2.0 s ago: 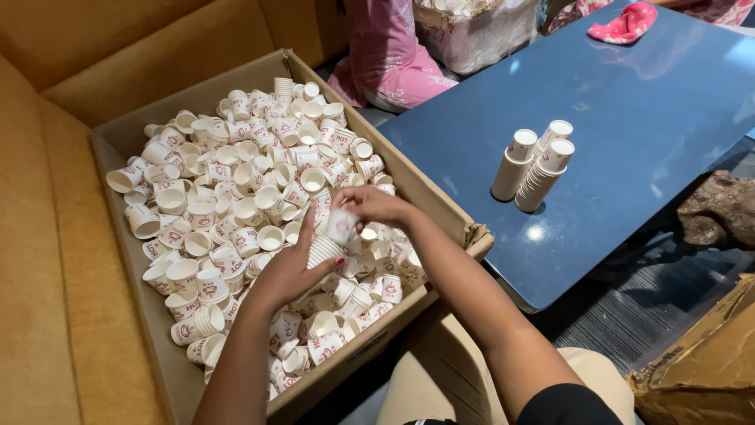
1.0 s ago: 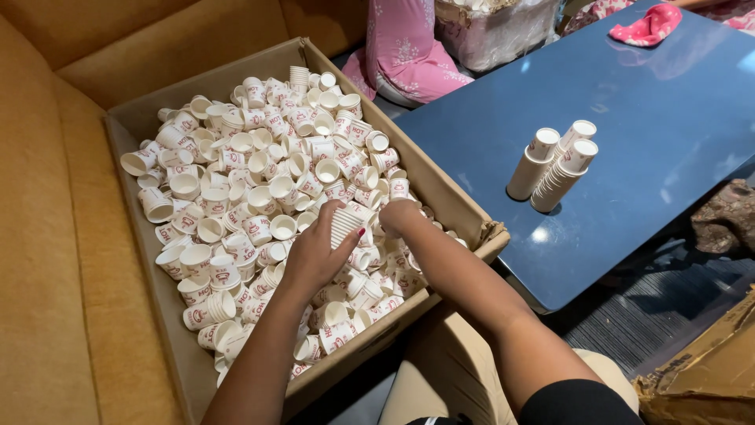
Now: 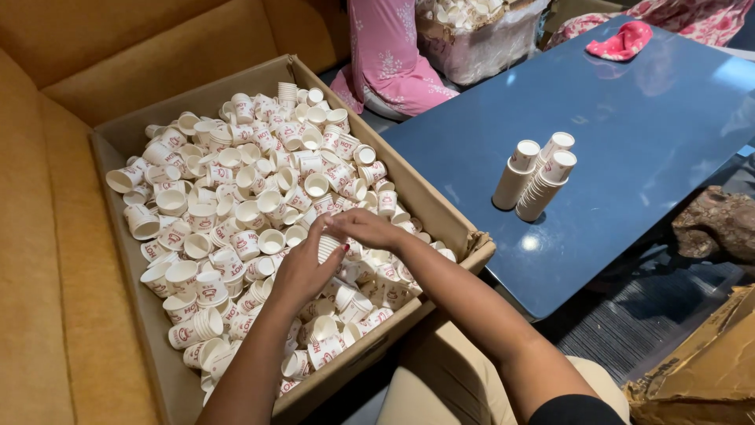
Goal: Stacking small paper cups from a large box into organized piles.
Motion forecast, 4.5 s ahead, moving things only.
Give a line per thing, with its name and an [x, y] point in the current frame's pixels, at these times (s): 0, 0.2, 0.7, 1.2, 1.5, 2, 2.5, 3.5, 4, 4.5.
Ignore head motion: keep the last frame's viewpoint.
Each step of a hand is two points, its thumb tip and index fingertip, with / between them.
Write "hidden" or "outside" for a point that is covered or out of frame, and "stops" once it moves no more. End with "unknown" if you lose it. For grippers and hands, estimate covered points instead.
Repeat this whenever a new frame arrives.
right hand: [327, 221]/[334, 240] [342, 220]/[349, 226] [361, 249]/[350, 233] [359, 205]/[361, 189] [336, 217]/[326, 206] [354, 270]/[355, 262] [346, 242]/[355, 241] [362, 268]/[358, 253] [358, 219]/[367, 196] [344, 211]/[333, 200]

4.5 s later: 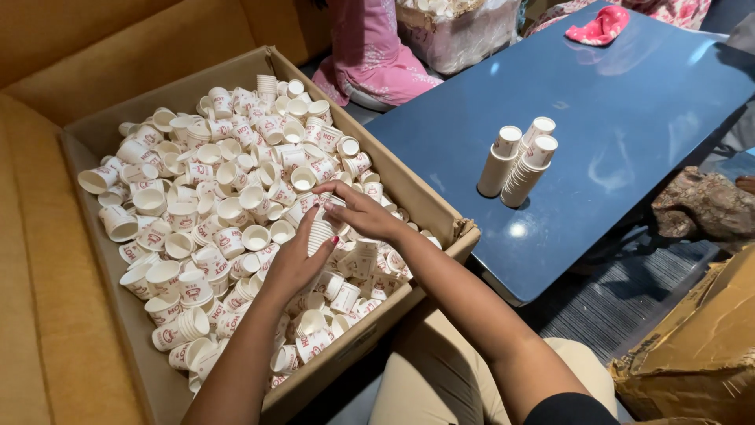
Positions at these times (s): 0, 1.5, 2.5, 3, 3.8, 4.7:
tall stack of paper cups: [320, 236] [325, 238] [328, 235] [329, 233] [341, 240] [336, 233]
left hand: [332, 241]/[313, 207] [336, 243]/[321, 212] [338, 239]/[323, 205] [338, 241]/[321, 204] [350, 246]/[337, 209] [344, 243]/[327, 205]
right hand: [326, 204]/[314, 194] [357, 258]/[356, 221] [360, 258]/[348, 236] [350, 234]/[344, 209] [360, 263]/[368, 262] [376, 170]/[378, 160]

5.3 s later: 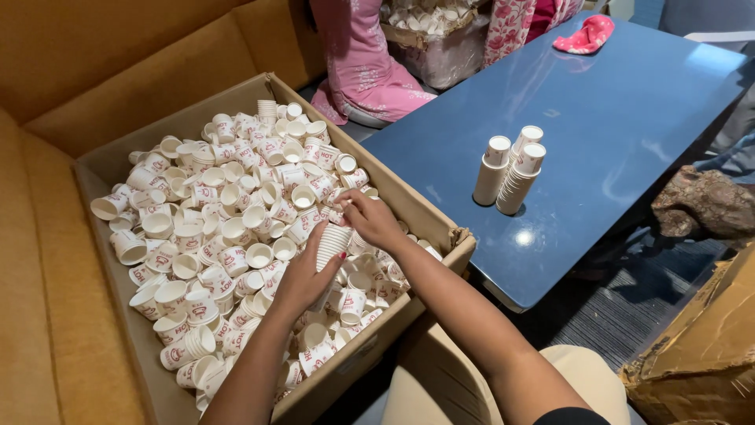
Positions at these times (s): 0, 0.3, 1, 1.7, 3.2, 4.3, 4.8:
tall stack of paper cups: [332, 248] [331, 251] [330, 246] [332, 249] [314, 258] [338, 277] [337, 277]
left hand: [340, 256]/[323, 220] [339, 257]/[322, 219] [339, 254]/[320, 215] [341, 257]/[323, 219] [298, 233]/[313, 226] [350, 268]/[350, 229] [350, 268]/[347, 224]
right hand: [343, 204]/[336, 200] [367, 293]/[361, 284] [358, 248]/[380, 236] [349, 229]/[366, 224] [364, 291]/[351, 279] [358, 226]/[351, 237] [355, 220]/[347, 232]

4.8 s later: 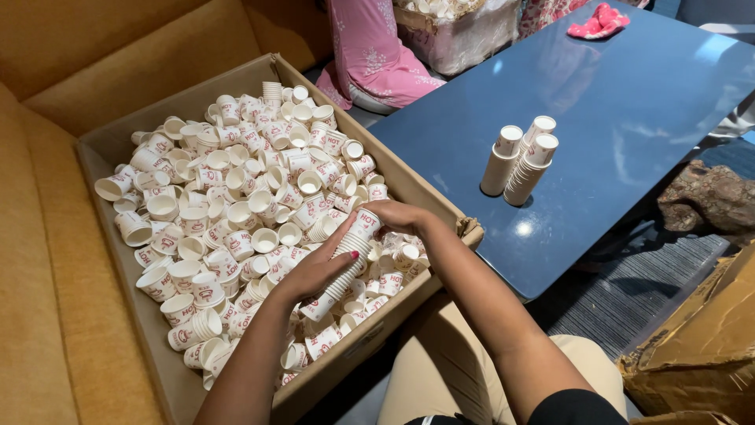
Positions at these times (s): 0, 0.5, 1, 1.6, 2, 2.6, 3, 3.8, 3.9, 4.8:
tall stack of paper cups: [342, 264] [344, 275] [327, 253] [318, 247] [321, 250] [317, 245] [325, 250] [324, 248] [323, 248] [326, 267]
left hand: [355, 255]/[353, 212] [359, 258]/[360, 224] [321, 221]/[329, 202] [313, 216]/[319, 194] [321, 222]/[324, 200] [318, 219]/[313, 195] [332, 226]/[327, 198] [327, 224]/[324, 197] [326, 225]/[322, 196] [333, 231]/[337, 210]
right hand: [360, 207]/[352, 220] [349, 233]/[333, 236] [377, 282]/[374, 273] [366, 234]/[356, 213] [367, 234]/[368, 201] [350, 219]/[347, 213] [360, 197]/[360, 205] [354, 240]/[364, 233] [357, 239]/[364, 234] [327, 206]/[320, 204]

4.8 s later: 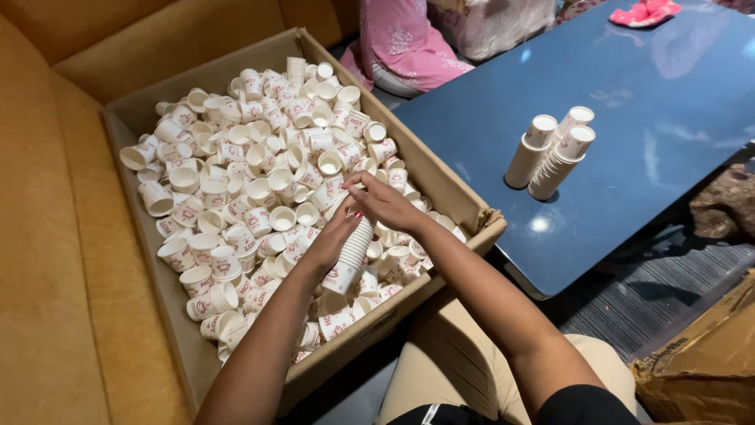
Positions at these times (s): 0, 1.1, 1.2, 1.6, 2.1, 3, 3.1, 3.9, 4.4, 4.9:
tall stack of paper cups: [350, 251] [582, 197] [586, 191] [589, 165] [582, 151] [585, 144] stops
left hand: [355, 216]/[360, 195] [430, 312]/[429, 263] [428, 312]/[428, 263] [429, 318]/[429, 266] [428, 319]/[429, 265] [430, 320]/[432, 264] [430, 320]/[432, 264] [385, 238]/[378, 247] [358, 221]/[333, 191] [359, 222]/[332, 186]
right hand: [351, 190]/[344, 187] [552, 211]/[589, 201] [557, 208]/[588, 200] [560, 189]/[590, 174] [506, 180]/[594, 168] [508, 215]/[574, 198] [503, 203]/[560, 171] [377, 210]/[374, 191] [386, 203]/[390, 189] [385, 187]/[396, 163]

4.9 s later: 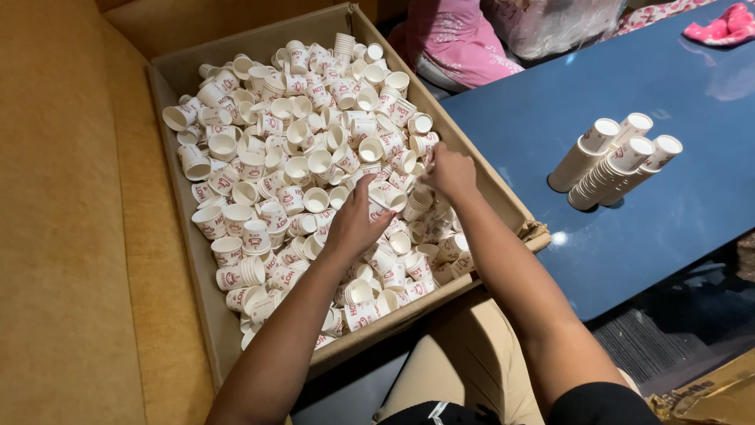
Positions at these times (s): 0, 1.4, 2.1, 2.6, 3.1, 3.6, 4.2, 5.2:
short stack of paper cups: [385, 197] [381, 202] [390, 206] [385, 209] [392, 203] [392, 202] [393, 205] [395, 214]
left hand: [392, 214]/[370, 173] [404, 213]/[374, 177] [408, 214]/[387, 198] [398, 226]/[384, 187] [409, 214]/[389, 196] [410, 217]/[384, 177] [412, 216]/[391, 192] [417, 227]/[402, 196]
right hand: [421, 181]/[436, 158] [429, 153]/[443, 146] [416, 216]/[417, 198] [378, 213]/[376, 195] [411, 218]/[410, 202] [403, 176]/[421, 162] [416, 225]/[421, 193] [405, 212]/[393, 197]

